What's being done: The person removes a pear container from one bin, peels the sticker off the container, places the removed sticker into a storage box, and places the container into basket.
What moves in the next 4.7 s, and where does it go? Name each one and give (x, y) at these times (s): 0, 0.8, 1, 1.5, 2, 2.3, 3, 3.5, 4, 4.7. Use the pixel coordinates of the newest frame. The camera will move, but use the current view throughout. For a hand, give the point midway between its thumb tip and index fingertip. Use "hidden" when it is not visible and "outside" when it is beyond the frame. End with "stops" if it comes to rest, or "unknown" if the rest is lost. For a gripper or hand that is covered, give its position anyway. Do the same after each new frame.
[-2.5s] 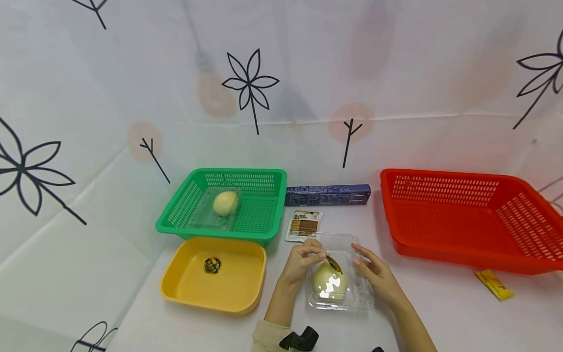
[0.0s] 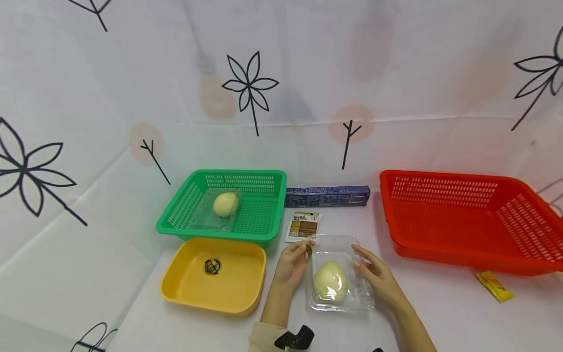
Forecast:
round black and gold sticker: (309, 250) (308, 259) (280, 256) (232, 268) (231, 274) (234, 272) stops
left hand: (315, 246) (309, 255) (282, 253) (234, 266) (235, 275) (237, 276) (240, 273) (241, 272) (242, 275) (239, 270)

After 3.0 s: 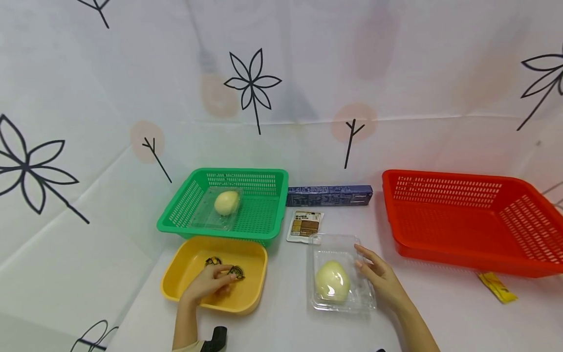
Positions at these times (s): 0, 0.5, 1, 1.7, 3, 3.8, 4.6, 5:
clear plastic container with a pear: (340, 275) (340, 275) (340, 275) (340, 275) (341, 275) (340, 277) (328, 246) (312, 220)
left hand: (241, 273) (242, 271) (243, 275) (240, 269) (321, 268) (320, 276) (309, 255) (293, 237)
right hand: (364, 257) (364, 256) (364, 256) (365, 256) (367, 256) (376, 270) (364, 258) (347, 240)

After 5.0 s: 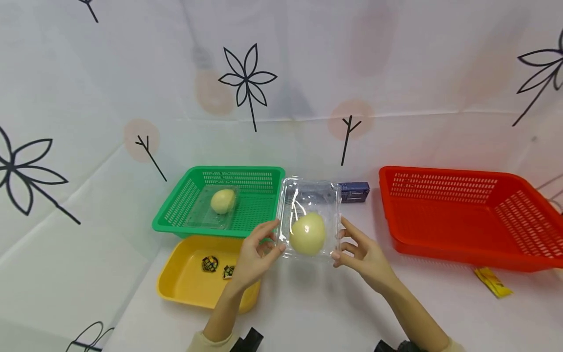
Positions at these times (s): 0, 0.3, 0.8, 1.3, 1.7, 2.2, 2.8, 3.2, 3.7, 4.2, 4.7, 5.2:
clear plastic container with a pear: (309, 218) (290, 205) (261, 183) (252, 192) (250, 199) (251, 201) (251, 199) (249, 202) (248, 200) (248, 204) (248, 204) hidden
left hand: (290, 235) (272, 222) (245, 201) (234, 201) (237, 205) stops
right hand: (344, 238) (324, 224) (294, 202) (277, 203) (276, 204) (274, 205) (272, 206) stops

